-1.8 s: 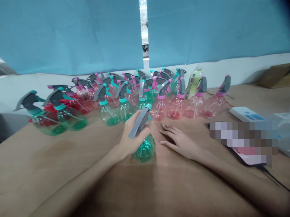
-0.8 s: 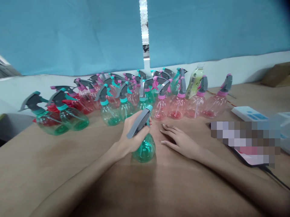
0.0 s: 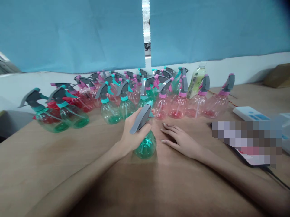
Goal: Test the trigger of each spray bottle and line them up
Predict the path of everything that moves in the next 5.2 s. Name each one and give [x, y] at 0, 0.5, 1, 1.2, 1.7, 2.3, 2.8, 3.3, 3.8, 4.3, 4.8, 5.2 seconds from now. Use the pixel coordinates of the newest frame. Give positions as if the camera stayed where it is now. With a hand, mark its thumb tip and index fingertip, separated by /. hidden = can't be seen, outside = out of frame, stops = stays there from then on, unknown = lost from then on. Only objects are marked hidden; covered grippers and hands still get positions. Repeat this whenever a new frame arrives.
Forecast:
left hand: [150, 123]/[153, 115] [149, 124]/[153, 114] [150, 124]/[154, 111] [149, 124]/[153, 113] [150, 124]/[152, 113] [150, 124]/[153, 114] [149, 126]/[150, 123] [149, 125]/[150, 122] [150, 123]/[154, 115] [151, 124]/[153, 110] stops

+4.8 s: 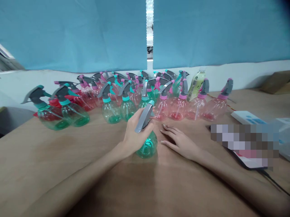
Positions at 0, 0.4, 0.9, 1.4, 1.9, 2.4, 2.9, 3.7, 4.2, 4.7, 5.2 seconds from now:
green spray bottle with grey trigger head: [146, 134] [146, 135] [146, 135] [146, 136] [145, 137] [146, 135] [146, 135] [144, 143] [83, 144] [86, 121] [91, 115]
left hand: [152, 123]/[154, 112] [152, 122]/[153, 112] [150, 122]/[153, 112] [151, 124]/[155, 116] [151, 125]/[153, 122] [152, 123]/[156, 114] [152, 122]/[155, 115] [154, 146]/[147, 132] [93, 147]/[84, 132] [92, 123]/[82, 115] [97, 115]/[86, 110]
right hand: [162, 144]/[160, 131] [162, 143]/[160, 131] [162, 143]/[159, 131] [162, 143]/[160, 131] [162, 143]/[160, 131] [162, 143]/[161, 131] [162, 143]/[160, 132] [162, 143]/[160, 132] [147, 130]/[147, 127] [103, 116]/[112, 108] [100, 110]/[113, 104]

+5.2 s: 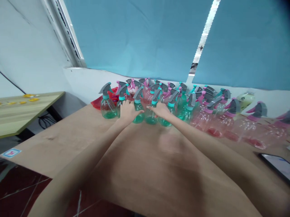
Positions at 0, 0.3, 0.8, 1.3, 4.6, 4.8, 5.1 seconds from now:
green spray bottle with grey trigger head: [153, 110] [153, 110] [153, 115] [184, 150] hidden [201, 134] [200, 134]
left hand: [144, 111]/[134, 104] [144, 109]/[134, 99] [145, 118]/[140, 111] [202, 134]/[196, 118] unknown
right hand: [147, 107]/[156, 104] [148, 107]/[157, 105] [148, 114]/[155, 109] [178, 155]/[176, 136] [213, 161]/[203, 146] stops

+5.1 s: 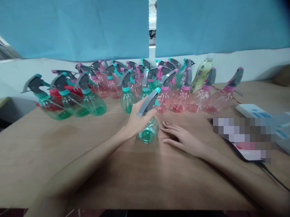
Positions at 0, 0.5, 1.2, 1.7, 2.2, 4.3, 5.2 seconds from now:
left hand: [155, 110]/[157, 108] [154, 110]/[156, 108] [153, 110]/[156, 108] [153, 110]/[155, 109] [153, 110]/[158, 100] [151, 109]/[155, 106] [152, 110]/[154, 108]

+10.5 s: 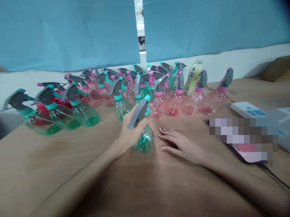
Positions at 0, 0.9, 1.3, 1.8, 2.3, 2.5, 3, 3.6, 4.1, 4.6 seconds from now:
green spray bottle with grey trigger head: [142, 130] [142, 130] [142, 130] [142, 131] [142, 131] [142, 130] [143, 131] [128, 135] [81, 140] [90, 128]
left hand: [147, 118]/[152, 109] [147, 118]/[150, 111] [147, 118]/[151, 111] [146, 119]/[146, 119] [147, 119]/[152, 114] [147, 118]/[150, 114] [147, 118]/[150, 109] [133, 119]/[134, 114] [85, 121]/[82, 114] [83, 129]/[85, 121]
right hand: [163, 151]/[157, 136] [163, 150]/[158, 135] [163, 150]/[157, 136] [163, 150]/[157, 136] [163, 151]/[157, 136] [163, 150]/[157, 136] [163, 151]/[157, 136] [140, 152]/[140, 132] [78, 155]/[89, 132] [88, 136]/[96, 122]

